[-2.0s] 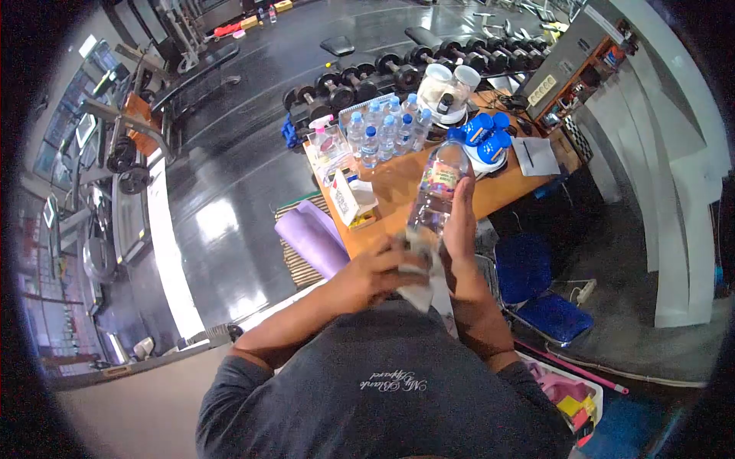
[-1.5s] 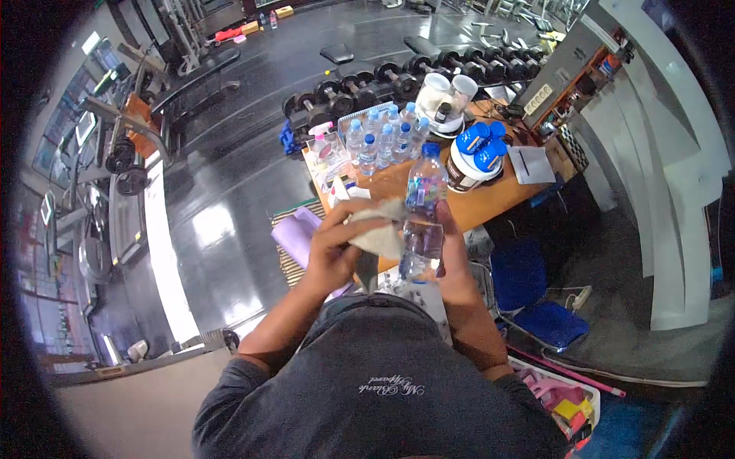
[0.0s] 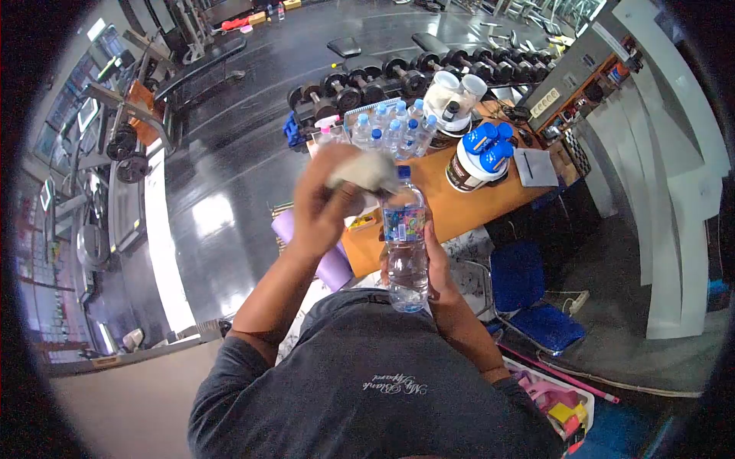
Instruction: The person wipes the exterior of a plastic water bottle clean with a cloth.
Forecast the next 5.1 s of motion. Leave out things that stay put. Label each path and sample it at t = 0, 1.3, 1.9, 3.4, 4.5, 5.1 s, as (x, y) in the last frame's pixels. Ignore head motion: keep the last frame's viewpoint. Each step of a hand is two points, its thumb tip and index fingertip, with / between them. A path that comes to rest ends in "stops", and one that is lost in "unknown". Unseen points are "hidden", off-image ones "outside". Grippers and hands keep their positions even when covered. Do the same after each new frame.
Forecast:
Aqua water bottle with dark blue cap: (405, 239) (428, 218) (425, 220) (411, 234) (407, 241) (432, 216)
beige cleaning cloth: (365, 172) (399, 231) (402, 261) (411, 194) (412, 205) (382, 237)
left hand: (359, 183)/(360, 156) (395, 235)/(401, 214) (383, 274)/(408, 255) (395, 206)/(411, 179) (397, 227)/(416, 210) (377, 252)/(387, 232)
right hand: (433, 219)/(386, 232) (455, 205)/(438, 183) (451, 209)/(434, 186) (425, 228)/(414, 202) (455, 216)/(422, 197) (438, 220)/(425, 208)

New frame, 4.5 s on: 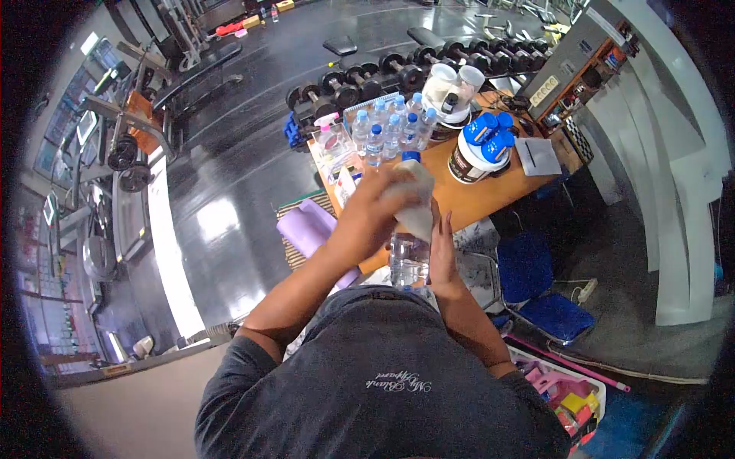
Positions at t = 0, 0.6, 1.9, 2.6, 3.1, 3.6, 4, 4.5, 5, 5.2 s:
Aqua water bottle with dark blue cap: (410, 234) (435, 206) (446, 206) (416, 224) (426, 230) (441, 201) (429, 221) (502, 225) (450, 338) (419, 399)
beige cleaning cloth: (413, 197) (384, 230) (422, 280) (404, 173) (422, 195) (415, 235) (426, 204) (410, 259) (383, 305) (375, 351)
left hand: (399, 220)/(417, 201) (380, 246)/(389, 225) (407, 291)/(427, 270) (390, 195)/(399, 165) (407, 227)/(421, 195) (408, 249)/(415, 224) (416, 230)/(425, 206) (407, 268)/(412, 249) (373, 308)/(391, 301) (365, 348)/(386, 349)
right hand: (457, 206)/(424, 189) (440, 211)/(427, 200) (473, 200)/(451, 179) (436, 220)/(412, 203) (442, 217)/(418, 204) (451, 209)/(441, 190) (439, 217)/(428, 194) (486, 231)/(484, 212) (432, 332)/(457, 319) (403, 385)/(435, 381)

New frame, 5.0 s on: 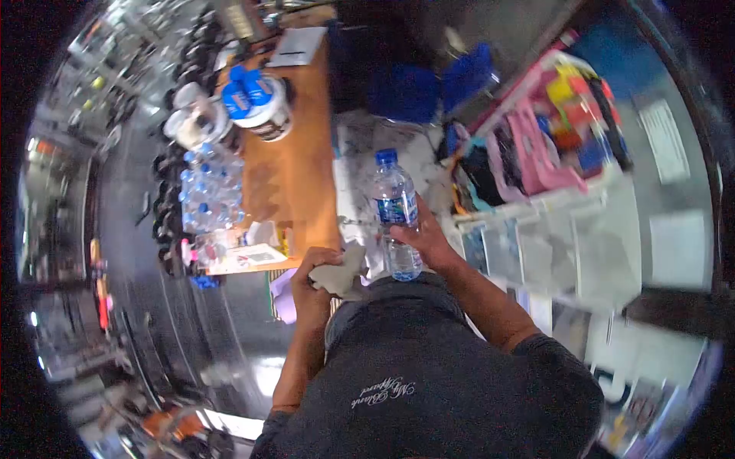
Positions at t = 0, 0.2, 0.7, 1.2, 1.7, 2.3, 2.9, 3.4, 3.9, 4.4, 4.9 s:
Aqua water bottle with dark blue cap: (396, 216) (463, 272) (514, 305) (472, 276) (474, 273) (519, 262) (526, 262) (521, 261) hidden hidden hidden
beige cleaning cloth: (341, 273) (392, 297) (455, 300) (441, 269) (434, 276) (438, 284) (435, 287) (433, 287) (434, 308) (436, 320) (371, 275)
left hand: (342, 284)/(338, 264) (385, 306)/(393, 286) (453, 302)/(452, 286) (441, 273)/(437, 267) (433, 277)/(427, 269) (439, 286)/(432, 278) (436, 288)/(429, 280) (432, 287)/(426, 281) (431, 303)/(428, 296) (432, 320)/(429, 301) (360, 283)/(369, 261)
right hand: (390, 230)/(393, 194) (444, 280)/(458, 240) (489, 311)/(512, 291) (458, 279)/(476, 275) (466, 268)/(479, 269) (514, 253)/(527, 258) (512, 252)/(520, 247) (502, 257)/(508, 253) (466, 309)/(470, 302) (510, 318)/(506, 309) (477, 234)/(473, 227)

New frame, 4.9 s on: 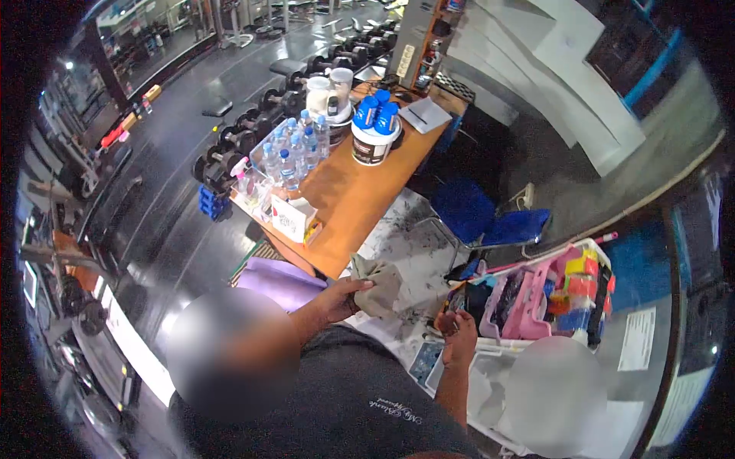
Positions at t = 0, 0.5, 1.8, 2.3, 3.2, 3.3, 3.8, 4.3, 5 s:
beige cleaning cloth: (377, 286) (367, 233) (339, 210) (342, 209) (322, 211) (322, 211) (315, 191) (388, 126) (356, 104)
Le Minerale water bottle with light blue cap: (323, 137) (323, 137) (327, 127) (328, 132) (358, 164) (358, 169) (369, 185) (400, 176) (412, 155)
left hand: (369, 283)/(381, 278) (359, 231)/(368, 228) (335, 214)/(328, 214) (343, 214)/(335, 214) (320, 213)/(314, 210) (318, 213)/(313, 209) (309, 190)/(308, 183) (386, 134)/(390, 114) (361, 108)/(355, 102)
right hand: (459, 316)/(459, 311) (466, 215)/(464, 213) (324, 125)/(327, 112) (325, 128)/(327, 117) (360, 120)/(351, 128) (358, 123)/(350, 133) (369, 154)/(358, 152) (391, 150)/(371, 145) (415, 137)/(385, 137)

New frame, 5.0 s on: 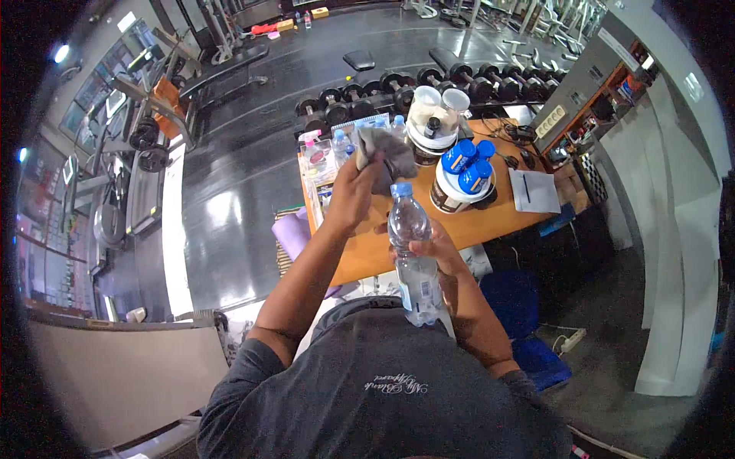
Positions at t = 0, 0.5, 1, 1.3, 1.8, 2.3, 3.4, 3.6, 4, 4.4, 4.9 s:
beige cleaning cloth: (385, 155) (416, 194) (415, 206) (403, 187) (360, 187) (398, 228) (417, 270) (423, 213) (419, 271) (424, 290) (384, 250)
Le Minerale water bottle with light blue cap: (415, 255) (424, 265) (419, 254) (412, 253) (409, 256) (423, 243) (446, 222) (436, 227) (453, 213) (450, 218) (445, 220)
left hand: (385, 164)/(388, 152) (406, 206)/(424, 184) (411, 228)/(424, 193) (404, 215)/(418, 176) (361, 210)/(364, 175) (399, 231)/(403, 208) (414, 279)/(427, 259) (418, 241)/(428, 216) (408, 281)/(420, 264) (412, 298)/(424, 282) (387, 258)/(388, 242)
right hand: (411, 243)/(394, 215) (415, 245)/(406, 220) (412, 233)/(421, 195) (426, 220)/(417, 193) (430, 229)/(406, 211) (446, 216)/(428, 190) (472, 199)/(458, 176) (459, 202)/(455, 174) (480, 192)/(464, 176) (485, 192)/(448, 185) (476, 199)/(440, 198)

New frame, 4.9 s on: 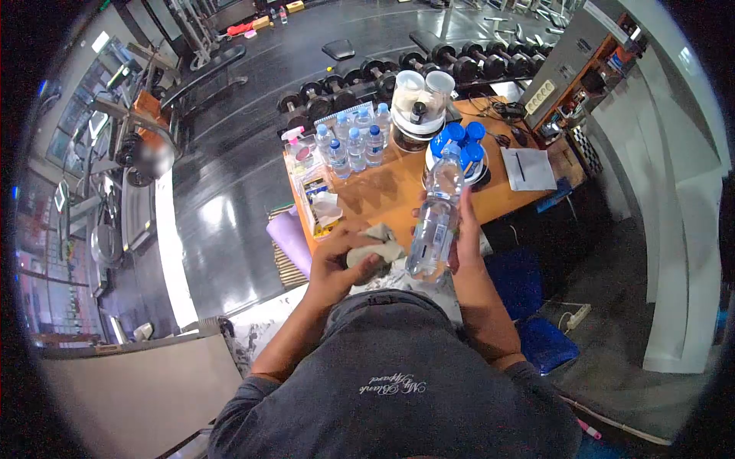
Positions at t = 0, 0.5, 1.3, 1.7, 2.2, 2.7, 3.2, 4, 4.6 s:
beige cleaning cloth: (374, 252) (416, 168) (422, 257) (424, 266) (423, 289) (373, 212) (421, 241) (417, 247) (377, 176)
Le Minerale water bottle with light blue cap: (438, 213) (421, 237) (438, 217) (439, 212) (450, 207) (428, 220) (433, 218) (439, 202) (417, 226)
left hand: (378, 261)/(379, 243) (416, 185)/(419, 159) (421, 264)/(428, 241) (422, 275)/(429, 255) (409, 294)/(417, 278) (378, 212)/(378, 193) (420, 248)/(422, 224) (411, 262)/(414, 242) (381, 179)/(380, 158)
right hand: (468, 189)/(430, 190) (446, 209)/(424, 197) (480, 199)/(443, 182) (477, 193)/(442, 180) (459, 192)/(451, 178) (441, 208)/(440, 178) (473, 207)/(445, 184) (421, 217)/(451, 175) (425, 226)/(422, 189)

